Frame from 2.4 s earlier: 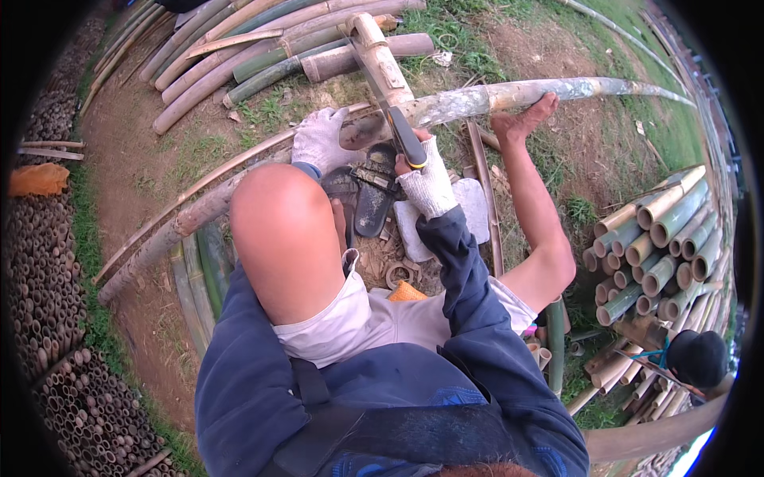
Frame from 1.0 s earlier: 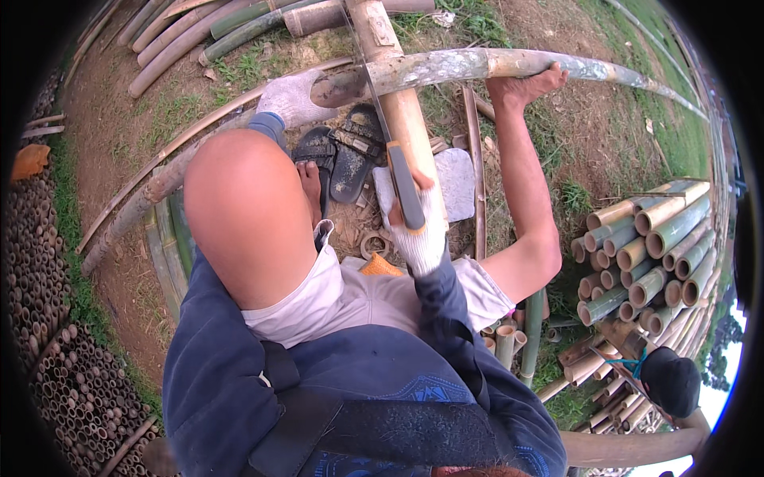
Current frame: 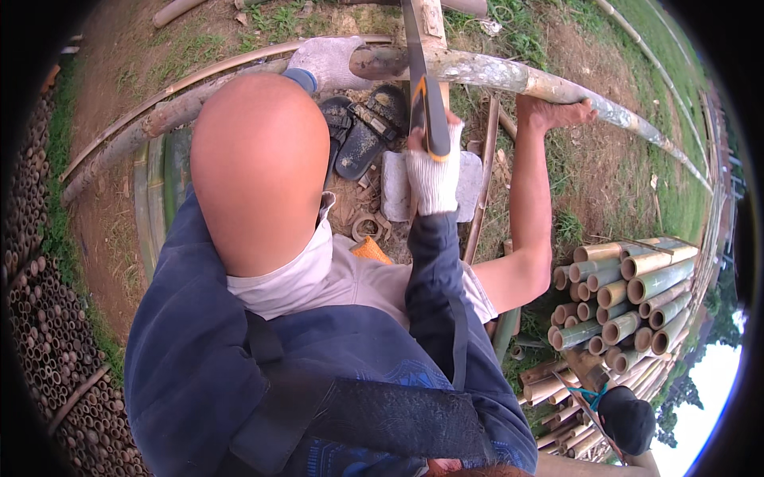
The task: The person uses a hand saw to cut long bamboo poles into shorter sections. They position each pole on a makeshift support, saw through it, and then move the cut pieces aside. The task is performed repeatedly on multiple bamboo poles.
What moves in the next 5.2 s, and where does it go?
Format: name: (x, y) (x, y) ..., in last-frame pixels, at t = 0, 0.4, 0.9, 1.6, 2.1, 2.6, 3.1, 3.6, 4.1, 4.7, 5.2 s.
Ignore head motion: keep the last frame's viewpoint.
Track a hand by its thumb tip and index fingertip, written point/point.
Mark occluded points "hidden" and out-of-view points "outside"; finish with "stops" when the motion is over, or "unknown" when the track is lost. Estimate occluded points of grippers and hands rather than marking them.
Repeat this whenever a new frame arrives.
hand saw with yellow and black handle: (418, 72) (423, 208) (418, 159) (422, 188) (420, 101) (420, 59) (418, 73) (424, 177) (422, 186) (430, 156) (419, 90)
brownish bamboo section: (173, 113) (182, 106) (174, 111) (191, 101) (180, 103) (173, 107) (189, 99) (198, 95) (191, 97) (191, 102) (196, 99)
right hand: (412, 139)/(433, 112) (411, 305)/(433, 279) (409, 249)/(426, 217) (414, 292)/(435, 267) (413, 184)/(429, 161) (408, 107)/(425, 82) (411, 142)/(426, 114) (419, 261)/(439, 234) (419, 279)/(435, 252) (457, 200)/(470, 182) (418, 164)/(433, 144)

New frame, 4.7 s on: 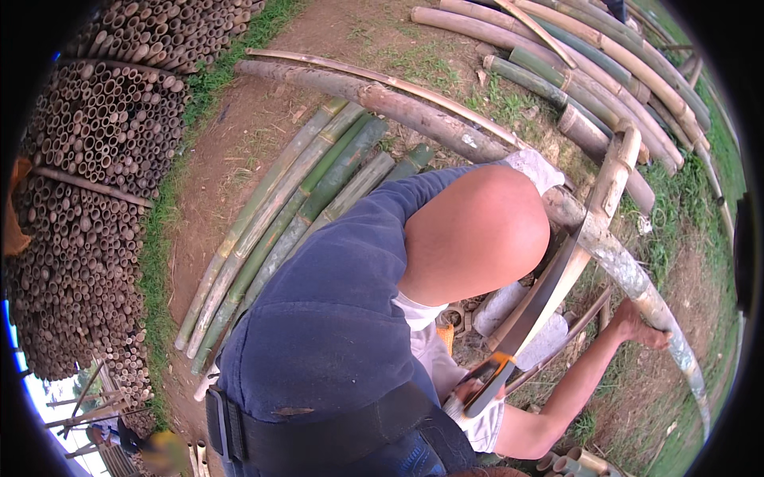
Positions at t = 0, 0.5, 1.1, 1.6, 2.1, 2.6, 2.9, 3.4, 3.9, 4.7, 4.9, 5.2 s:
hand saw with yellow and black handle: (537, 304) (568, 249) (569, 238) (561, 250) (558, 254) (527, 307) (559, 244) (522, 312) (529, 307) (521, 311) (565, 248) (516, 315)
long mottled bamboo pole: (639, 286) (644, 291) (650, 302) (659, 315) (661, 320) (660, 319) (662, 323) (657, 315) (654, 312) (647, 304) (651, 309) (652, 311)
left hand: (546, 217)/(557, 184) (543, 217)/(552, 184) (540, 214)/(553, 179) (540, 217)/(550, 182) (538, 219)/(555, 182) (547, 230)/(556, 202) (551, 234)/(560, 201) (550, 231)/(560, 203) (550, 230)/(562, 202) stops
right hand: (529, 351)/(548, 345) (525, 304)/(546, 297) (528, 286)/(551, 277) (520, 293)/(542, 286) (520, 288)/(544, 279) (483, 349)/(511, 338) (523, 279)/(553, 269) (488, 338)/(513, 332) (476, 363)/(504, 354) (458, 380)/(492, 368) (521, 283)/(551, 274) (461, 374)/(497, 363)

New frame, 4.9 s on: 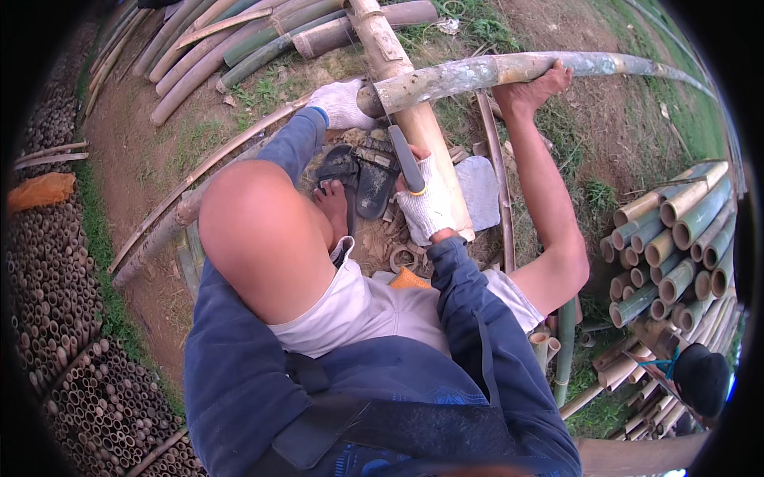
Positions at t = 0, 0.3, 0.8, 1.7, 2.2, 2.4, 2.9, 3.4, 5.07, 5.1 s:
hand saw with yellow and black handle: (393, 125) (423, 205) (405, 153) (416, 187) (429, 201) (409, 156) (397, 127) (400, 123) (414, 169) (409, 158)
long mottled bamboo pole: (519, 67) (522, 67) (522, 68) (520, 69) (521, 68) (522, 68) (517, 68) (523, 78) stops
brownish bamboo section: (201, 197) (197, 200) (195, 200) (211, 186) (212, 185) (218, 180) (221, 179) (235, 178) (238, 185) (240, 181)
left hand: (372, 126)/(360, 92) (374, 128)/(362, 95) (373, 126)/(362, 89) (373, 127)/(362, 91) (373, 125)/(363, 92) (373, 124)/(361, 92) (376, 120)/(358, 94) (376, 126)/(362, 95) (376, 143)/(361, 112) (376, 142)/(362, 113)
right hand: (399, 186)/(407, 152) (442, 294)/(452, 256) (417, 223)/(422, 186) (438, 277)/(445, 240) (446, 304)/(454, 267) (422, 238)/(429, 200) (404, 197)/(414, 166) (409, 195)/(417, 161) (422, 240)/(427, 201) (419, 236)/(425, 197)

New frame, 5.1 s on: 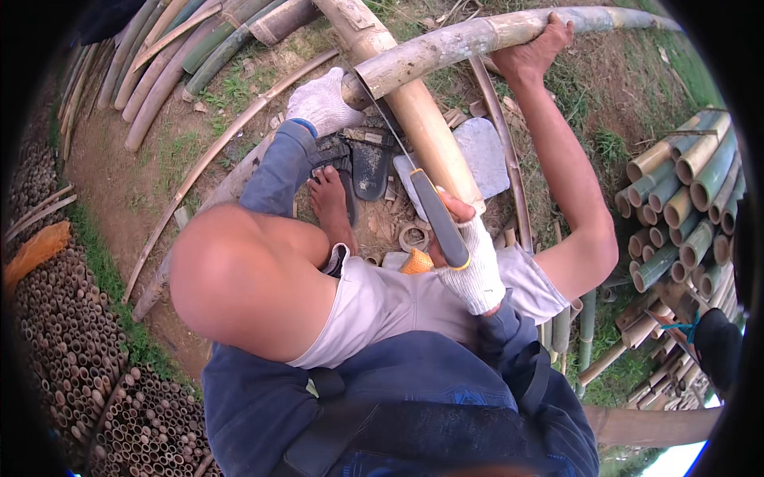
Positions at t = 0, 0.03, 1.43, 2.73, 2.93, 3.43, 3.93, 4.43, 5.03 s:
hand saw with yellow and black handle: (408, 161) (399, 146) (343, 119) stops
long mottled bamboo pole: (513, 29) (517, 28) (537, 20) stops
brownish bamboo section: (224, 193) (226, 191) (171, 274) (225, 275) (242, 284) (239, 371) (284, 316) (219, 300) (209, 304)
left hand: (362, 117)/(340, 86) (363, 117)/(341, 87) (364, 146)/(347, 107) (202, 249)/(215, 223) (217, 250)/(230, 231) (268, 348)/(274, 326) (305, 366)/(315, 356) (238, 298)/(222, 314) (238, 286)/(212, 296)
right hand: (429, 220)/(429, 178) (426, 215)/(426, 173) (360, 120)/(370, 105) (444, 29)/(454, 13) (439, 9)/outside (266, 57)/(275, 43) (262, 188)/(247, 179) (395, 182)/(396, 161) (377, 166)/(388, 141)

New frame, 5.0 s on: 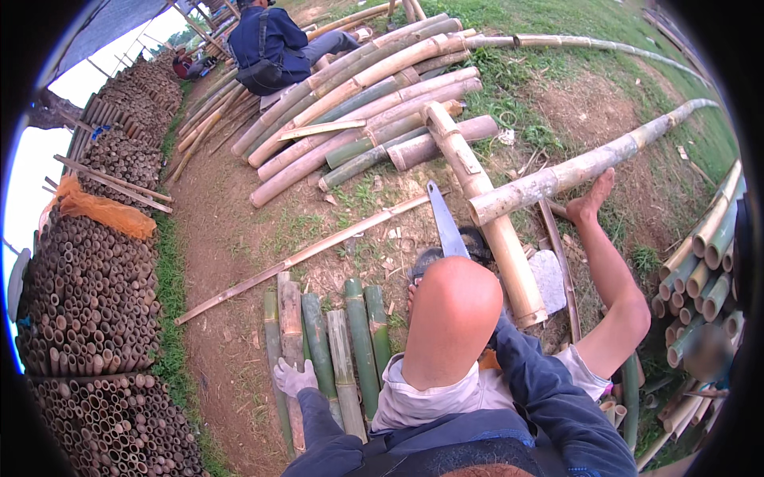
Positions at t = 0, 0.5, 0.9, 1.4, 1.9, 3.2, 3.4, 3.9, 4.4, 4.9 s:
hand saw with yellow and black handle: (450, 233) (456, 262) (449, 260) (604, 204) (644, 272) stops
long mottled bamboo pole: (591, 165) (591, 165) (591, 165) (591, 165) (617, 152) (605, 152) (583, 146) (558, 154) (547, 165) (493, 161)
left hand: (308, 361)/(279, 359) (404, 322)/(387, 308) (404, 336)/(389, 327) (454, 234)/(436, 205) (513, 218)/(501, 188) (426, 251)/(424, 214) (358, 263)/(352, 229) (487, 205)/(486, 165) (501, 204)/(495, 176) (337, 251)/(333, 221)
right hand: (463, 291)/(475, 272) (457, 283)/(469, 269) (444, 288)/(447, 278) (600, 232)/(599, 218) (658, 273)/(651, 270) (572, 252)/(573, 243) (570, 259)/(572, 251) (572, 266)/(574, 255) (579, 269)/(582, 259) (577, 281)/(577, 268)

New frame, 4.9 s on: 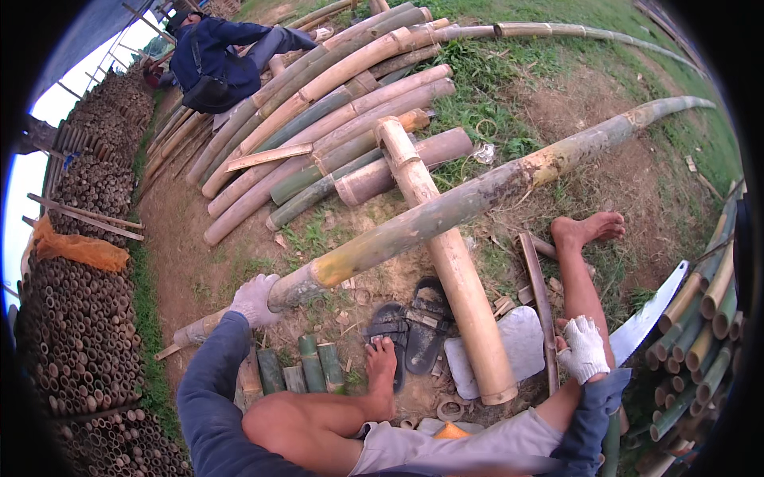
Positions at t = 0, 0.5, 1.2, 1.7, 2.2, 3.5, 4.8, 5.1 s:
long mottled bamboo pole: (460, 205) (452, 233) (442, 243) (371, 284) (356, 293) stops
thin split bamboo strip: (170, 351) (170, 351) (170, 351) (170, 351) (220, 331) (210, 362) (251, 329) (273, 336)
left hand: (280, 316)/(275, 280) (392, 273)/(381, 212) (313, 332)/(308, 292) (291, 348)/(282, 312) (325, 284)/(323, 262) (298, 327)/(286, 314) (301, 319)/(282, 298) (379, 303)/(359, 265)
right hand: (560, 343)/(562, 326) (556, 339)/(559, 322) (560, 344)/(561, 326) (570, 329)/(569, 315) (566, 323)/(567, 310) (387, 284)/(382, 272) (387, 281)/(374, 263) (401, 270)/(391, 248)

